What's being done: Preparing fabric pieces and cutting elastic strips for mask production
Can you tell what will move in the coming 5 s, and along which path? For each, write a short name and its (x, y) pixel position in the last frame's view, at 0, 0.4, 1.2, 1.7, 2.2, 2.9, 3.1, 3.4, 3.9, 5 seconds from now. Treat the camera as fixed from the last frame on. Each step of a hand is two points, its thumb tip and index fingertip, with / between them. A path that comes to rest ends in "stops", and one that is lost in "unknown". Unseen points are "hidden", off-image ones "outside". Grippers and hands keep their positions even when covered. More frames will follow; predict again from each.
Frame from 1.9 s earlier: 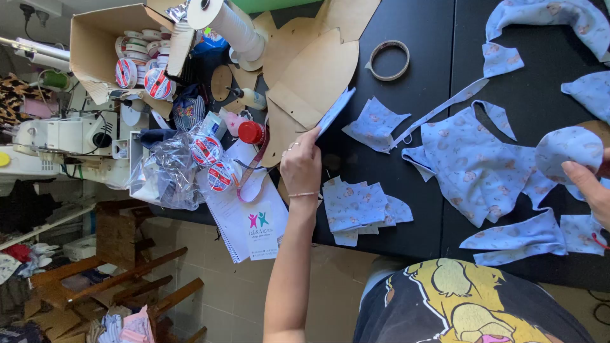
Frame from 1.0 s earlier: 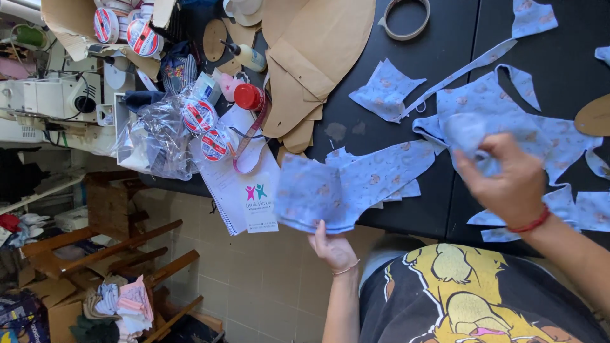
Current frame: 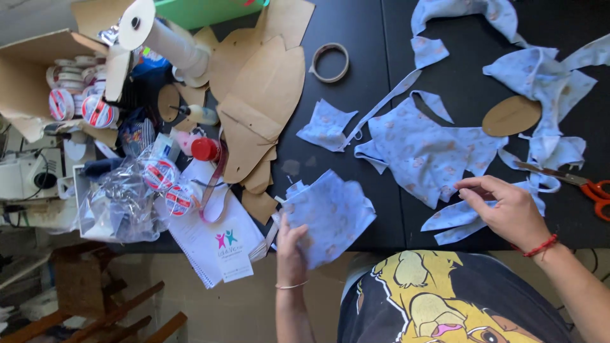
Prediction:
red-handled scissors: (577, 181) (577, 181) (577, 181) (577, 181) (577, 181) (577, 181) (577, 181) (577, 181) (602, 152) outside
oval cardboard template: (512, 116) (512, 116) (512, 116) (512, 116) (512, 116) (503, 133) (438, 162) (292, 182) (266, 184) (266, 184)
folded blue fabric with pointed corners: (419, 157) (419, 157) (414, 213) (315, 179) (317, 210) (313, 214) stops
rectangular folded blue fabric: (329, 217) (324, 213) (307, 223) (307, 223) hidden hidden hidden hidden hidden hidden
bunch of blue fabric scraps: hidden hidden (430, 142) (430, 142) (430, 142) (430, 142) (430, 142) (430, 142) (430, 142) (477, 124)
forked blue fabric scrap: (457, 221) (457, 221) (457, 221) (457, 221) (457, 221) (457, 221) (457, 221) (457, 221) (500, 199) hidden
long fabric offcut with round cutouts: (589, 52) (589, 52) (589, 52) (589, 52) (589, 52) (589, 52) (589, 52) (589, 52) (589, 52) outside
left hand: (303, 227)/(301, 210) (315, 198)/(312, 185) (355, 196)/(386, 189) (283, 205)/(282, 191) (303, 205)/(299, 193) (474, 194)/(457, 172) (427, 177)/(399, 154) (276, 171)/(265, 166) (486, 220)/(479, 182) (534, 91)/(536, 77)
right hand: (462, 197)/(456, 189) (476, 176)/(475, 167) (448, 199)/(451, 190) (377, 182)/(370, 175) (479, 199)/(470, 197) (517, 135)/(516, 119) (452, 159)/(445, 153) (378, 187)/(372, 173) (595, 187)/(581, 166) outside

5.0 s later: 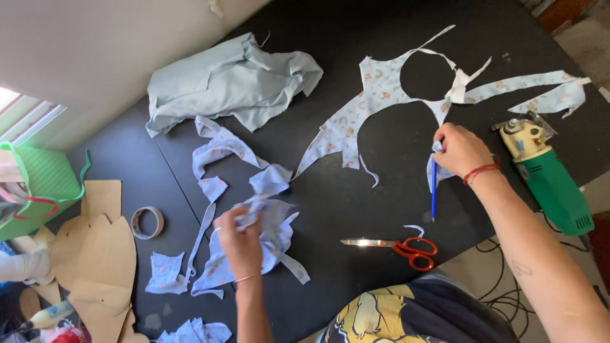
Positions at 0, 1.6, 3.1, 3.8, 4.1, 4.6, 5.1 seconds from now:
diamond-shaped blue fabric scrap: (167, 273) (186, 248) hidden hidden hidden hidden hidden
bunch of blue fabric scraps: (255, 238) (274, 180) (284, 212) outside hidden hidden hidden
left hand: (259, 217)/(248, 213) (199, 254)/(196, 249) (279, 251)/(256, 227) outside outside outside outside
right hand: (442, 154)/(438, 144) (457, 81)/(452, 78) (285, 258)/(253, 226) outside outside outside (361, 190)/(354, 179)

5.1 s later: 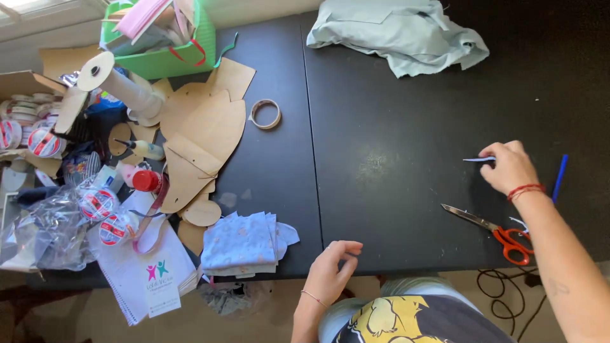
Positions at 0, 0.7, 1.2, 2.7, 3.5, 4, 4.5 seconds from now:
folded blue fabric with pointed corners: (239, 243) (239, 243) (239, 243) (239, 243) (242, 239) (312, 219) (307, 181)
small curled fabric sliver: (519, 224) (509, 218) hidden hidden hidden hidden hidden
left hand: (351, 258)/(361, 249) (295, 310)/(301, 294) outside (344, 255)/(352, 243) (219, 242)/(221, 240) (268, 236)/(269, 227) (269, 225)/(276, 210)
right hand: (488, 168)/(482, 157) (516, 227)/(518, 219) outside (395, 219)/(383, 213) (328, 237)/(317, 227) (314, 209)/(311, 206) (349, 201)/(344, 198)

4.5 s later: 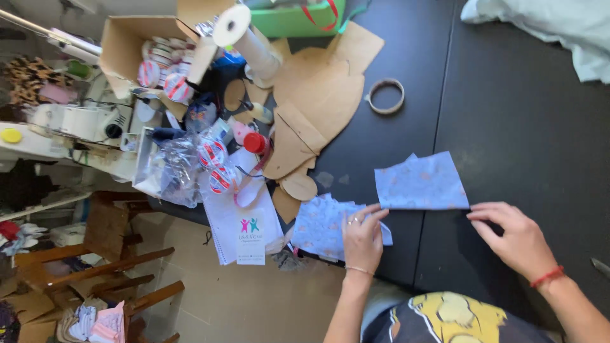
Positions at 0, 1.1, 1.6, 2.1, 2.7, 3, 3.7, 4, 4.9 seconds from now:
red-handled scissors: (601, 268) (601, 268) (601, 268) (601, 268) (601, 268) (601, 268) outside outside (603, 317)
card of light blue elastic: hidden hidden hidden outside (409, 144) (457, 233) (432, 240) stops
left hand: (375, 223)/(388, 210) outside outside outside (366, 110)/(372, 119) (434, 208)/(431, 209) outside (589, 240)/(579, 233) (561, 234)/(563, 234)
right hand: (475, 223)/(468, 217) (479, 185)/(499, 174) (480, 190)/(494, 172) (490, 210)/(499, 197) (417, 213)/(463, 142) (552, 259)/(530, 244) outside outside outside

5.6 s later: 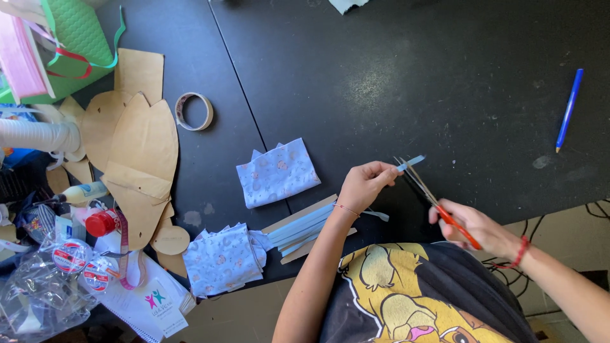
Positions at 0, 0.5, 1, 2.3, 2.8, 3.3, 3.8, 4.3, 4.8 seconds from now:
red-handled scissors: (438, 207) (426, 199) (423, 196) (467, 225) (427, 205) (469, 197) (482, 164) hidden hidden
card of light blue elastic: (305, 230) (305, 230) (305, 230) (305, 230) (305, 230) (316, 223) (314, 225) (227, 187) (0, 49)
short blue elastic strips: hidden hidden hidden (411, 161) (413, 163) (413, 163) (413, 163) (397, 170) (383, 176)
left hand: (394, 169)/(400, 175) (398, 175)/(400, 173) (396, 173)/(399, 171) (400, 169)/(404, 174) (405, 178)/(406, 182) (310, 222)/(307, 226) (301, 240)/(285, 224) (197, 210)/(186, 206) outside
right hand: (439, 227)/(433, 225) (420, 217)/(419, 213) (415, 215)/(414, 211) (468, 244)/(453, 246) (422, 226)/(416, 222) (466, 227)/(472, 205) (474, 185)/(475, 160) unknown

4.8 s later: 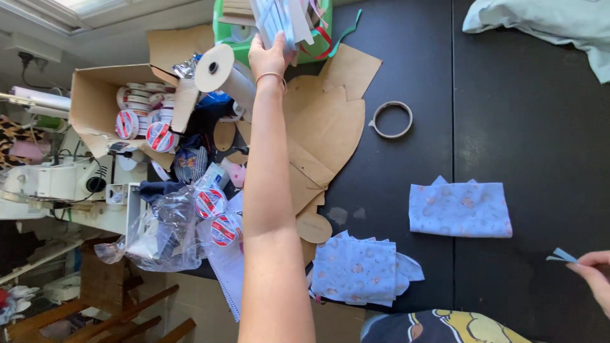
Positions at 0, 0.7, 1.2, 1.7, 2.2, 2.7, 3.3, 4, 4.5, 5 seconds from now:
card of light blue elastic: (276, 19) hidden hidden hidden hidden hidden hidden (304, 66) hidden hidden
short blue elastic strips: (563, 256) (488, 270) (520, 277) (607, 238) (545, 257) hidden hidden hidden hidden hidden
rectangular folded blue fabric: (355, 270) (355, 270) (357, 275) (537, 295) (520, 286) stops
stack of small blue fabric pieces: hidden hidden hidden (373, 285) (367, 278) (323, 286) (364, 281) (382, 275) (410, 279) (399, 287)
left hand: (281, 32)/(269, 30) (351, 311)/(353, 298) (331, 288)/(322, 290) (490, 322)/(471, 301) (367, 288)/(366, 287) (297, 304)/(297, 302) (388, 322)/(375, 307) (361, 278)/(345, 264) (404, 280)/(379, 270) (313, 274)/(315, 272)
right hand: (572, 263)/(576, 266) (498, 277)/(504, 275) (532, 283)/(537, 282) (597, 254)/(604, 256) (552, 264)/(554, 253) (349, 281)/(352, 285) (423, 263)/(412, 265) outside unknown

